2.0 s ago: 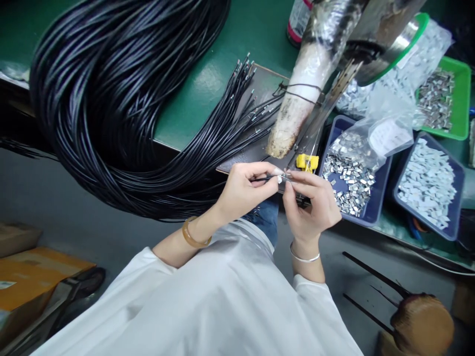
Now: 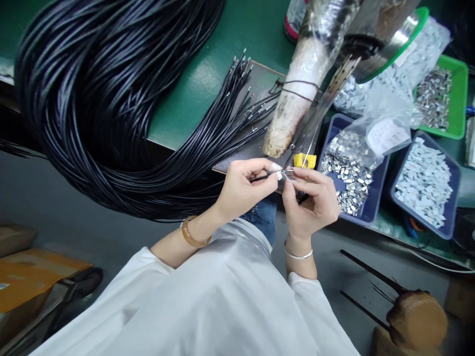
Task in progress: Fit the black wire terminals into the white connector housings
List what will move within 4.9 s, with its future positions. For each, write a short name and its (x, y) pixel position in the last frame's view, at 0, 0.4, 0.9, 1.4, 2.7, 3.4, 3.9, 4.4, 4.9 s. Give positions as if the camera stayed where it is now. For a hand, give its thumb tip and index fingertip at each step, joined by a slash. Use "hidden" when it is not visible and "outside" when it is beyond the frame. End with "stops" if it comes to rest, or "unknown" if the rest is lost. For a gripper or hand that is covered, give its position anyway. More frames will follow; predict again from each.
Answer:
black cable: (260, 177) (262, 176) (261, 178) (251, 197) hidden hidden hidden hidden hidden
small metal connector: (286, 173) (288, 171) (287, 175) (276, 202) hidden hidden hidden hidden hidden
left hand: (281, 177)/(282, 179) (282, 175)/(281, 179) (281, 177)/(279, 184) (262, 195)/(263, 193) (278, 187)/(272, 184) (278, 191)/(280, 195) (283, 189)/(276, 190) (281, 182)/(280, 183) (282, 184)/(275, 188)
right hand: (286, 180)/(289, 183) (287, 177)/(288, 178) (285, 181)/(286, 184) (383, 206)/(392, 197) (340, 177)/(341, 184) (285, 189)/(284, 189) (296, 191)/(294, 186) (287, 187)/(289, 188) (288, 183)/(287, 182)

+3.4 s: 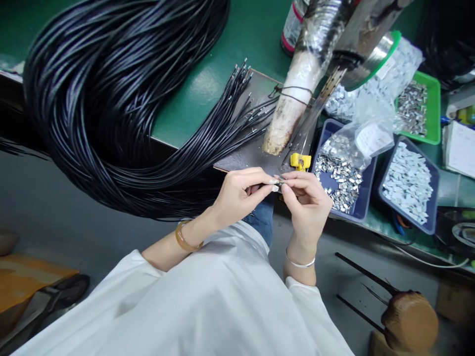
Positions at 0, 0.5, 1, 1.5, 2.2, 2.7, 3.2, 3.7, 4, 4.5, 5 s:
black cable: (258, 187) (254, 182) (256, 177) (257, 182) (260, 190) (255, 178) (258, 172) (259, 170) (259, 171) (258, 178) (257, 184)
small metal connector: (281, 182) (276, 180) (278, 174) (280, 176) (280, 184) (281, 175) (280, 170) (281, 168) (281, 168) (280, 175) (278, 182)
left hand: (276, 186)/(278, 190) (281, 183)/(274, 186) (279, 178)/(278, 179) (280, 180)/(273, 184) (280, 190)/(276, 195) (280, 183)/(275, 181) (282, 171)/(277, 176) (283, 170)/(277, 175) (282, 170)/(278, 175) (282, 183)/(273, 182) (277, 188)/(269, 191)
right hand: (282, 185)/(281, 185) (293, 186)/(291, 181) (284, 183)/(287, 183) (285, 180)/(284, 178) (279, 187)/(279, 187) (289, 186)/(289, 186) (285, 181)/(284, 179) (282, 178)/(284, 176) (283, 177)/(284, 175) (287, 181)/(288, 180) (280, 186)/(278, 184)

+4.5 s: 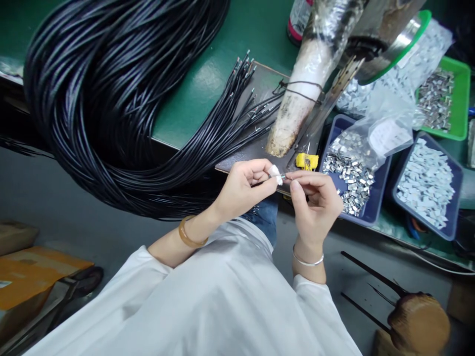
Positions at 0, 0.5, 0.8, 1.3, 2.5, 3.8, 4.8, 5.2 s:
left hand: (287, 187)/(277, 186) (281, 192)/(272, 195) (279, 192)/(271, 196) (279, 193)/(272, 197) (277, 183)/(275, 187) (281, 175)/(282, 180) (282, 187)/(279, 190) (285, 175)/(282, 179)
right hand: (292, 184)/(293, 183) (285, 189)/(283, 188) (286, 190)/(284, 189) (284, 190)/(282, 189) (326, 198)/(339, 192) (288, 184)/(293, 183) (286, 190)/(287, 191) (289, 180)/(289, 180)

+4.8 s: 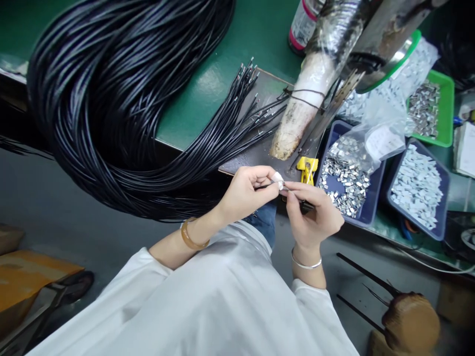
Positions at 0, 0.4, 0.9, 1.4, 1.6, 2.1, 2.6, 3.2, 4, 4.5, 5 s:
black cable: (263, 186) (266, 177) (265, 178) (259, 214) hidden hidden hidden hidden hidden hidden hidden
small metal connector: (285, 188) (291, 173) (290, 177) (280, 220) hidden hidden hidden hidden hidden hidden hidden
black cable: hidden hidden hidden hidden hidden (209, 97) (184, 113) (265, 190) (269, 198) (263, 191) (263, 187)
small metal connector: hidden hidden hidden hidden hidden hidden (341, 192) (288, 187) (289, 192) (288, 189) (285, 190)
left hand: (285, 189)/(282, 191) (287, 177)/(285, 181) (285, 179)/(288, 182) (267, 215)/(270, 217) (252, 165)/(256, 156) (214, 115)/(208, 117) (197, 112)/(193, 126) (288, 194)/(282, 192) (284, 196)/(287, 200) (291, 201)/(280, 202) (289, 196)/(282, 194)
right hand: (288, 191)/(290, 192) (291, 182)/(292, 182) (287, 187)/(292, 189) (387, 203)/(402, 194) (344, 187)/(351, 191) (338, 179)/(346, 183) (341, 191)/(352, 200) (290, 190)/(289, 189) (291, 193)/(290, 193) (289, 191)/(289, 189) (308, 192)/(306, 190)

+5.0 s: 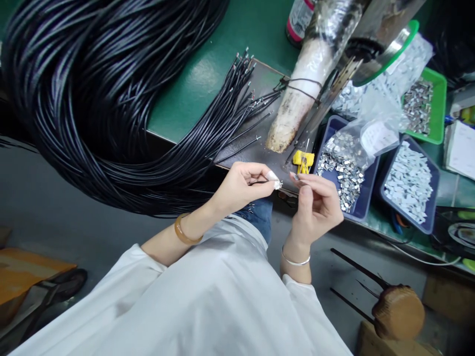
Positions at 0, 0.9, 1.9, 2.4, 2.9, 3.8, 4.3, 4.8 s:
black cable: (258, 181) (260, 177) (262, 169) (263, 168) (263, 167) (262, 171) stops
small metal connector: (281, 184) (283, 175) (285, 168) (285, 167) (286, 165) (287, 169) (287, 167) (285, 172)
left hand: (284, 190)/(278, 188) (283, 180)/(282, 180) (287, 171)/(280, 173) (287, 174)/(280, 173) (284, 171)/(281, 172) (284, 175)/(278, 176) (280, 171)/(283, 175) (280, 175)/(284, 171)
right hand: (304, 186)/(302, 183) (302, 184)/(305, 184) (286, 179)/(286, 179) (286, 179)/(289, 181) (287, 177)/(289, 177) (288, 179)/(292, 181) (286, 175)/(288, 174) (284, 179)/(289, 180)

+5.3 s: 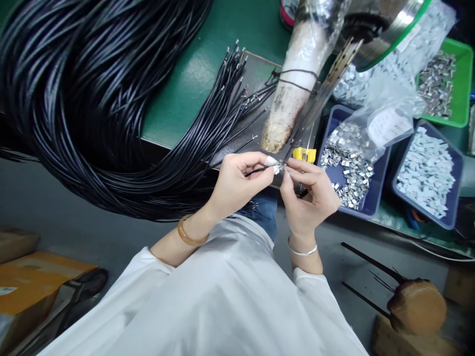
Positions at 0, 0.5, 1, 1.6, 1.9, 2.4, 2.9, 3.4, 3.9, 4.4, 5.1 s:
black cable: (257, 171) (257, 172) (258, 171) (258, 173) (258, 173) (258, 173) (257, 170) (254, 179) (253, 188) (254, 181) (258, 172)
small metal connector: (283, 167) (283, 168) (285, 166) (284, 167) (284, 167) (284, 167) (284, 165) (285, 171) (283, 184) (285, 176) (286, 167)
left hand: (282, 172)/(277, 174) (279, 174)/(275, 177) (278, 172)/(278, 175) (279, 172)/(278, 176) (277, 173)/(278, 176) (279, 173)/(281, 172) (278, 170)/(281, 169) (274, 177)/(276, 180) (278, 190)/(281, 190) (279, 184)/(280, 182) (283, 172)/(282, 172)
right hand: (286, 175)/(286, 176) (284, 179)/(286, 180) (286, 177)/(289, 177) (285, 179)/(288, 178) (284, 177)/(286, 177) (284, 176)/(284, 173) (283, 176)/(284, 173) (299, 183)/(301, 178) (285, 185)/(286, 187) (286, 188)/(292, 191) (287, 177)/(291, 179)

